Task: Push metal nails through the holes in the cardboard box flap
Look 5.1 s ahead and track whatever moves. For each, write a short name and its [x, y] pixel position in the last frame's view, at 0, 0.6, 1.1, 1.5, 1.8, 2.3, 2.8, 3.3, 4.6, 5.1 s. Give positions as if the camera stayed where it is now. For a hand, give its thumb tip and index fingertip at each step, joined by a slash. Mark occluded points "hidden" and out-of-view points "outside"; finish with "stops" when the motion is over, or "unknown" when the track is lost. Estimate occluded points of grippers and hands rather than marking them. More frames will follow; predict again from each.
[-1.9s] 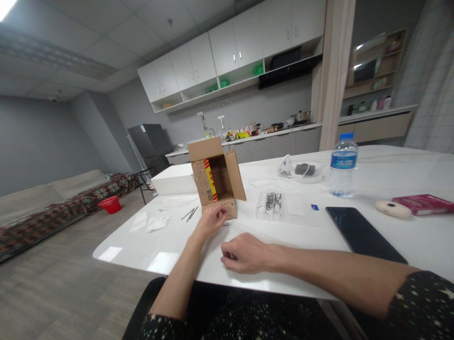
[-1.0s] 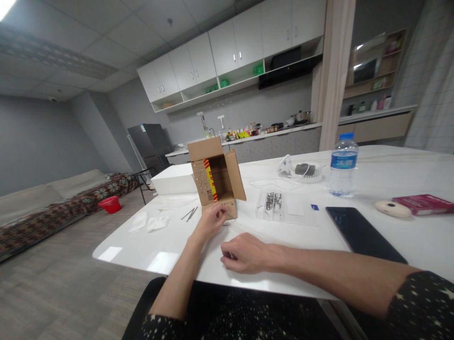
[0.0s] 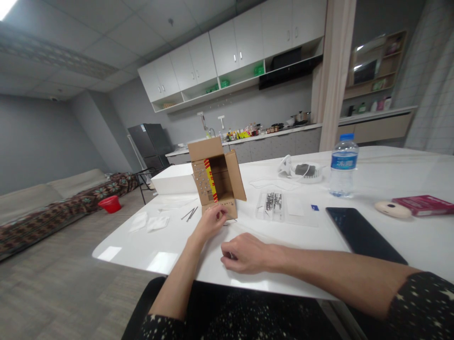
left hand: [224, 216]/[228, 214] [224, 215]/[229, 214] [224, 218]/[229, 218] [224, 222]/[229, 221] [225, 223]/[230, 223] [224, 223]/[229, 222] [228, 213]/[226, 216] [228, 211]/[220, 219] [225, 211]/[227, 210] [226, 212]/[228, 210]

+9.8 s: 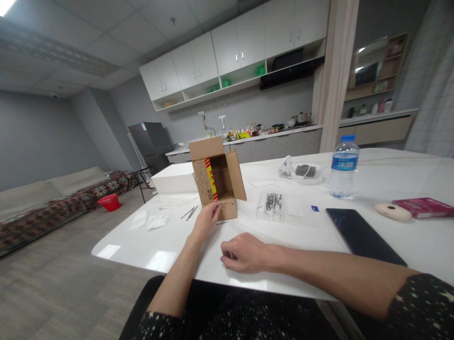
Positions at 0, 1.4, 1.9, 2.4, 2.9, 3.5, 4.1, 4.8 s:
left hand: [221, 206]/[224, 209] [214, 205]/[216, 207] [209, 202]/[210, 204] [217, 207]/[219, 206] [217, 206]/[218, 205] [219, 203]/[221, 200] [230, 209]/[225, 194] [212, 226]/[213, 227]

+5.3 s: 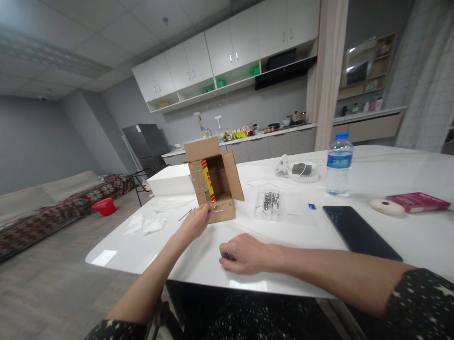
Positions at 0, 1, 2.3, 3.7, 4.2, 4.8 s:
metal nail: [214, 207] [220, 198] [221, 202] [223, 204] hidden hidden
left hand: [209, 212]/[211, 215] [219, 195]/[220, 194] [221, 198]/[223, 199] [222, 205]/[224, 205] [219, 204]/[220, 204] [211, 208]/[213, 207]

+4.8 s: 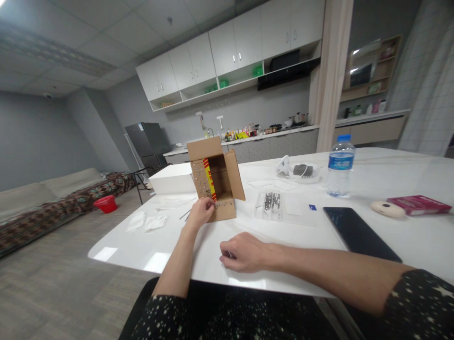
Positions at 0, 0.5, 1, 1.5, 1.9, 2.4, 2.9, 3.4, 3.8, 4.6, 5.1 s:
small bunch of metal nails: [231, 254] [231, 254] [231, 254] [230, 255] [230, 255] [230, 255] [230, 255] [230, 254] [230, 247] [238, 227] [238, 226]
left hand: [212, 206]/[214, 206] [207, 209]/[211, 207] [205, 210]/[209, 208] [206, 210]/[211, 207] [206, 210]/[211, 207] [207, 209]/[210, 208] [208, 209]/[210, 210] [204, 202]/[205, 202] [212, 206]/[213, 206] [223, 215]/[226, 216] [226, 222]/[228, 223]
right hand: [223, 260]/[230, 259] [224, 259]/[230, 259] [224, 260]/[230, 260] [224, 260]/[230, 260] [224, 260]/[230, 260] [224, 260]/[230, 260] [223, 260]/[230, 260] [224, 259]/[230, 260] [226, 249]/[229, 250] [236, 228]/[234, 227] [236, 226]/[235, 224]

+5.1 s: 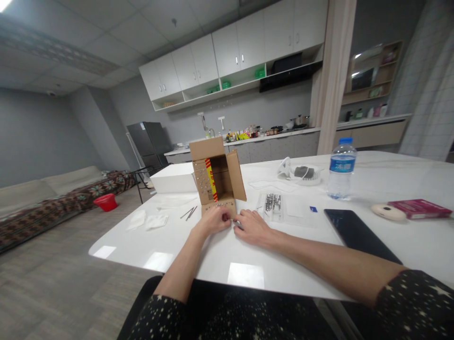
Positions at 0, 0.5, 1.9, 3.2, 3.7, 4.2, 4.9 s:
left hand: [227, 221]/[229, 222] [228, 222]/[229, 223] [212, 207]/[214, 205] [209, 208]/[213, 205] [209, 207]/[213, 204] [212, 209]/[213, 208] [221, 208]/[224, 207]

